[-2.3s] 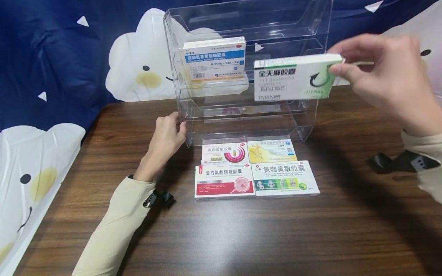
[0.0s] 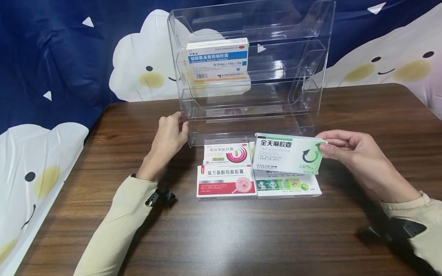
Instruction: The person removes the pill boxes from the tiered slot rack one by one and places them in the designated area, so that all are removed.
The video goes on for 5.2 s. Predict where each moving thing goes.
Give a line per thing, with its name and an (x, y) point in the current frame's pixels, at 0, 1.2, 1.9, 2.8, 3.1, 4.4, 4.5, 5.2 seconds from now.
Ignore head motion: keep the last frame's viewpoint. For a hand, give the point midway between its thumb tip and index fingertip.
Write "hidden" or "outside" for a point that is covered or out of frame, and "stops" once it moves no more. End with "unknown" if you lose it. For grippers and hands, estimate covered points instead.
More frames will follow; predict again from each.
white and green pill box with circular arrow: (288, 154) (296, 216) (296, 216) (292, 214) (293, 214) (293, 214) (293, 214) (286, 214)
right hand: (323, 144) (326, 200) (306, 231) (304, 223) (301, 223) (262, 67) (260, 63) (255, 48)

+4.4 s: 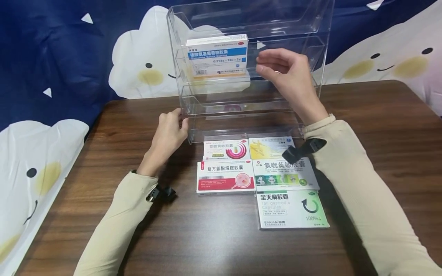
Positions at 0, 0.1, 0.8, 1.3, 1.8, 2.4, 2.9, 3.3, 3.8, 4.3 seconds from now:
right hand: (261, 64) (259, 60) (254, 45) (234, 134) (262, 223) (269, 225) (266, 225) (255, 121) (254, 53) unknown

